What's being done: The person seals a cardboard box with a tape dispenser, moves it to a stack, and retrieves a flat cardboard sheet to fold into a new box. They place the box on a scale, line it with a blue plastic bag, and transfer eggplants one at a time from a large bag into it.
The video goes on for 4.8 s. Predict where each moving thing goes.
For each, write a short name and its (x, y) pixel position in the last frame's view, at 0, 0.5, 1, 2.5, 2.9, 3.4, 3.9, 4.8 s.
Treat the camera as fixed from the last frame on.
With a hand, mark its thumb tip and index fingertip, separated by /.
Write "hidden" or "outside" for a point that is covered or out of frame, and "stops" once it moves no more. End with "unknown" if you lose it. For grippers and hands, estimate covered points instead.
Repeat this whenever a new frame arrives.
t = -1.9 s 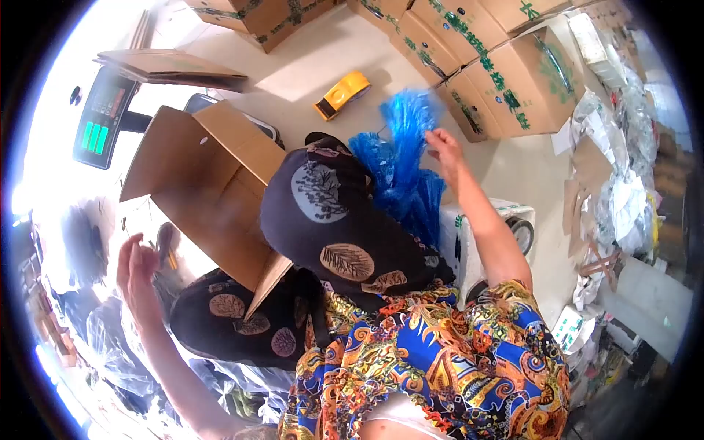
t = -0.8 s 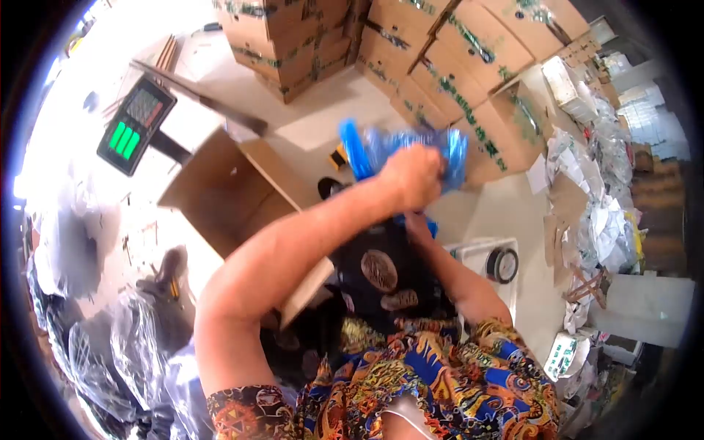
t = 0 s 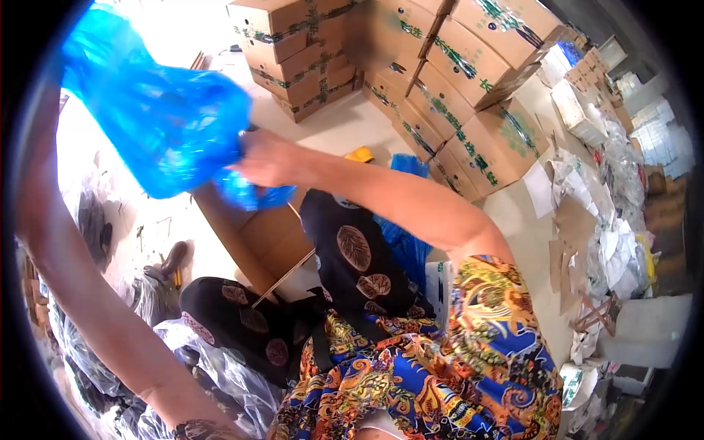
blue plastic bag: (165, 121) (241, 145) (288, 212) (245, 205) (263, 235) (229, 256) (226, 232) (245, 231)
right hand: (243, 175)/(237, 167) (243, 143)/(239, 166) (257, 166)/(257, 162) (343, 145)/(345, 136) (395, 138)/(386, 128) (257, 230)/(256, 210) (258, 135)/(254, 146) (292, 154)/(293, 147)

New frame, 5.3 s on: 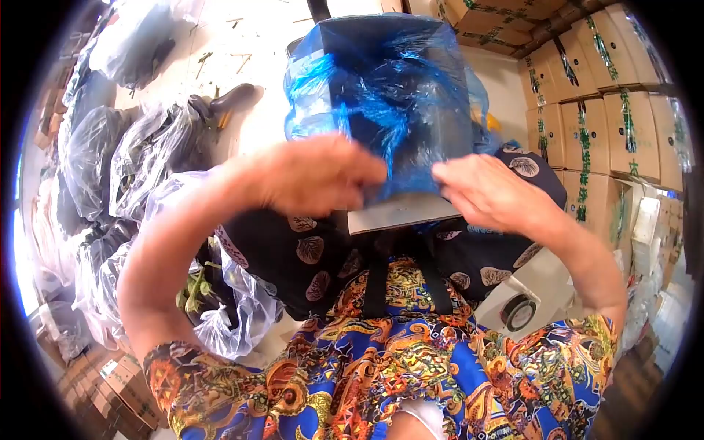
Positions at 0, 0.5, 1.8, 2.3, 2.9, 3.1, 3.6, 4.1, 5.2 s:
blue plastic bag: (385, 108) (384, 128) (395, 105) (383, 86) (374, 89) stops
purple eggplant: hidden hidden hidden (207, 244) (152, 275) (138, 217) (399, 113) hidden hidden
purple eggplant: hidden hidden hidden hidden hidden hidden hidden (214, 227) (279, 45)
left hand: (352, 207)/(360, 189) (327, 244)/(328, 234) (204, 120)/(208, 112) (239, 244)/(216, 231) (159, 285)/(140, 271) (169, 259)/(131, 248) (209, 212)/(190, 209) (205, 192)/(204, 186) (133, 171)/(147, 161)
right hand: (455, 193)/(450, 189) (384, 201)/(384, 173) (382, 130)/(379, 123) (387, 128)/(386, 126) (308, 110)/(307, 115) (214, 87)/(214, 132) (372, 90)/(387, 90) (368, 100)/(376, 91) (281, 28)/(290, 52)

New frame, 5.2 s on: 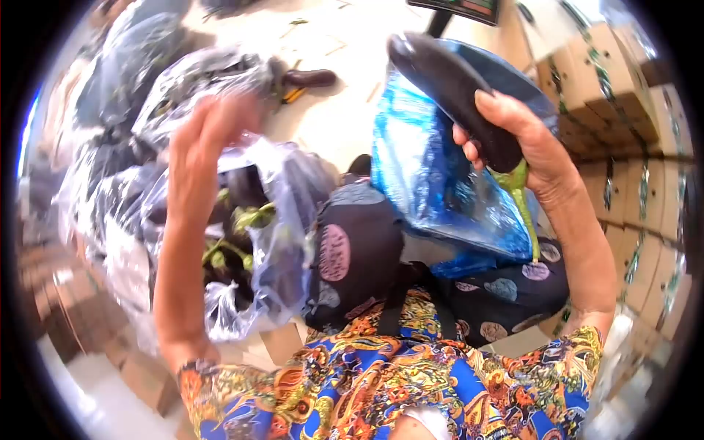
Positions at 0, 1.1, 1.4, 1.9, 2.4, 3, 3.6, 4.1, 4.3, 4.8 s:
curved purple eggplant: hidden (151, 198) (181, 95) (504, 169) (439, 206) (444, 197) stops
purple eggplant: hidden hidden hidden hidden hidden hidden (241, 228) (203, 206) (337, 118) (480, 153)
left hand: (226, 114)/(245, 112) (119, 205)/(157, 182) (130, 124)/(200, 68) (470, 164)/(514, 149) (439, 199)/(459, 192) (450, 154)/(463, 138) (263, 226)/(248, 193) (200, 231)/(177, 186) (310, 157)/(308, 72) (473, 161)/(489, 157)
right hand: (483, 96)/(460, 109) (456, 159)/(464, 155) (469, 181)/(464, 161) (478, 267)/(452, 236) (475, 253)/(441, 226) (478, 248)/(442, 216) (459, 234)/(434, 195) (523, 174)/(511, 150) (524, 141)/(511, 126) (517, 149)/(534, 135)

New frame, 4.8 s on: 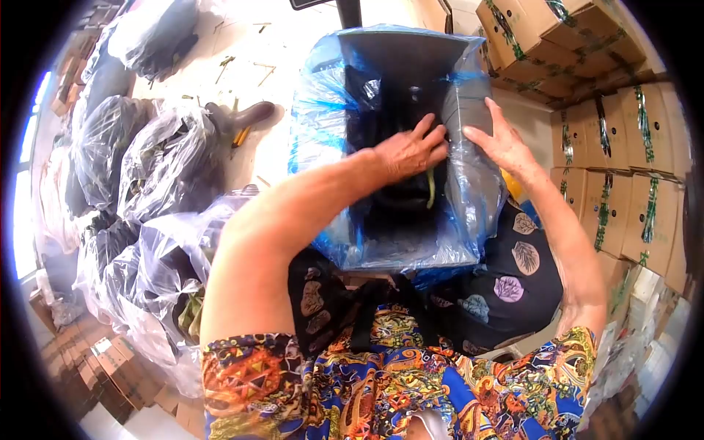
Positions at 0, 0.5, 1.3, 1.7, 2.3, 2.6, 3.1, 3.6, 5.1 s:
purple eggplant: (429, 143) (420, 127) (429, 136) (408, 146) stops
purple eggplant: hidden hidden hidden (252, 294) (222, 254) (440, 154) (439, 163) (421, 131) (388, 137)
left hand: (422, 156)/(440, 146) (419, 155)/(439, 130) (163, 284)/(164, 271) (247, 284)/(240, 278) (120, 230)/(124, 162) (237, 188)/(252, 164) (232, 216)/(239, 192) (238, 224)/(243, 202) (279, 199)/(281, 194)
right hand: (465, 129)/(491, 101) (469, 132)/(486, 99) (422, 115)/(429, 112) (363, 133)/(366, 118) (140, 233)/(166, 164) (421, 112)/(412, 103) (419, 144)/(433, 116) (406, 141)/(391, 128) (368, 140)/(389, 126)

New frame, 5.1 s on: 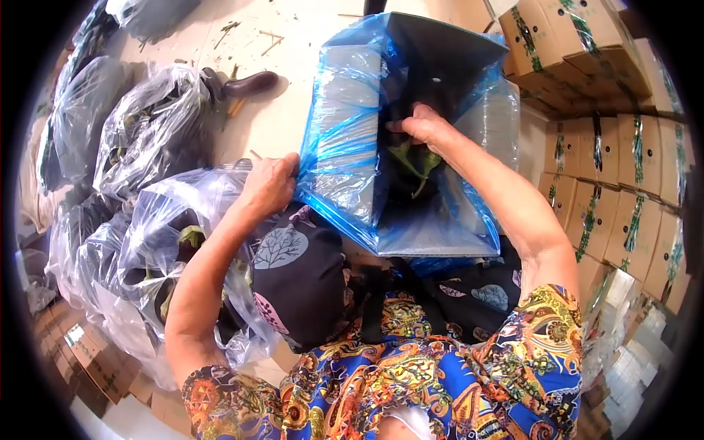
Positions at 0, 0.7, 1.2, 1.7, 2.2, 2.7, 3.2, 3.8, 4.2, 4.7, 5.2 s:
purple eggplant: (405, 123) hidden hidden (387, 177) hidden hidden hidden hidden hidden hidden hidden
purple eggplant: hidden (175, 319) (178, 327) (229, 153) (449, 120) (433, 121) (437, 108) (434, 124) stops
purple eggplant: hidden hidden hidden hidden hidden hidden (185, 320) (191, 326) (163, 181) (460, 107) (485, 116)
left hand: (290, 175)/(292, 169) (177, 293)/(172, 283) (172, 321)/(166, 315) (96, 210)/(108, 163) (358, 194)/(367, 174) (194, 249)/(198, 237) (198, 322)/(182, 311) (189, 328)/(164, 308) (58, 285)/(40, 207) (458, 130)/(418, 62) (498, 106)/(456, 54)
right hand: (390, 124)/(408, 113) (412, 117)/(421, 102) (418, 127)/(419, 111) (467, 43)/(409, 36) (433, 90)/(458, 85) (416, 95)/(444, 95) (427, 93)/(446, 81) (447, 135)/(445, 116) (456, 226)/(446, 202) (503, 124)/(478, 132) (486, 122)/(468, 116)

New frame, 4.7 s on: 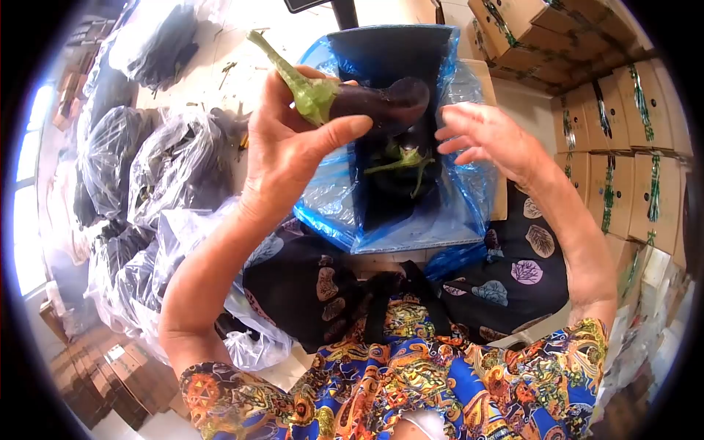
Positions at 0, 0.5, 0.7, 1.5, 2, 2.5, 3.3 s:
purple eggplant: (368, 107) (378, 108) (376, 106) (352, 105) (379, 160) (378, 153) (378, 153)
left hand: (370, 127)/(326, 79) (379, 95)/(347, 62) (388, 105)/(346, 65) (361, 69)/(325, 37) (387, 143)/(382, 120) (331, 108)/(342, 93) (241, 130)/(232, 123)
right hand: (450, 108)/(440, 122) (436, 110)/(429, 109) (443, 102)/(433, 101) (398, 167)/(393, 164) (423, 177)/(420, 174) (406, 180)/(398, 171) (403, 171)/(398, 158)

